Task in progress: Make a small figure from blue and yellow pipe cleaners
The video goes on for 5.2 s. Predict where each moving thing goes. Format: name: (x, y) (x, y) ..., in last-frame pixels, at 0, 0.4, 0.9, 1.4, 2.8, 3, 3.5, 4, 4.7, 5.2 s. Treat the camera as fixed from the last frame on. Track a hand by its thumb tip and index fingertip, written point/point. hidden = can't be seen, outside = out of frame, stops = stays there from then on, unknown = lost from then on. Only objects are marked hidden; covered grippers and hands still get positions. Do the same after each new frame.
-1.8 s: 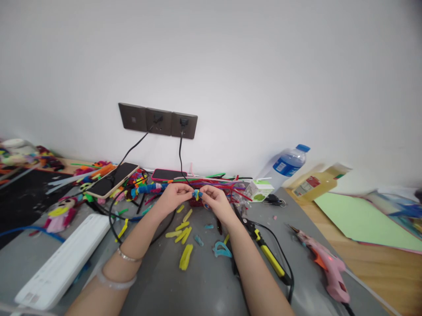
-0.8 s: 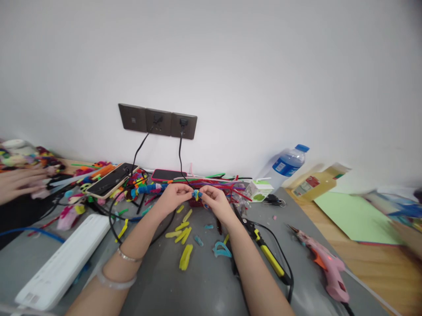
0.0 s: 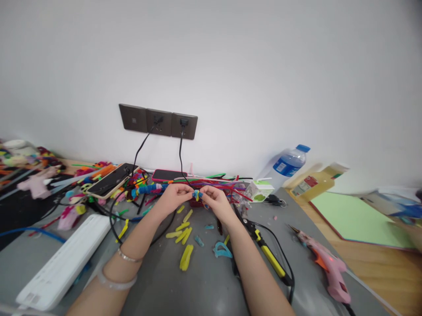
right hand: (198, 193)/(200, 196) (198, 194)/(200, 196) (198, 194)/(200, 196) (197, 194)/(200, 195) (208, 186)/(214, 193) (207, 186)/(212, 191) (211, 182)/(209, 191) (205, 186)/(204, 188) (197, 193)/(199, 195) (199, 192)/(200, 195)

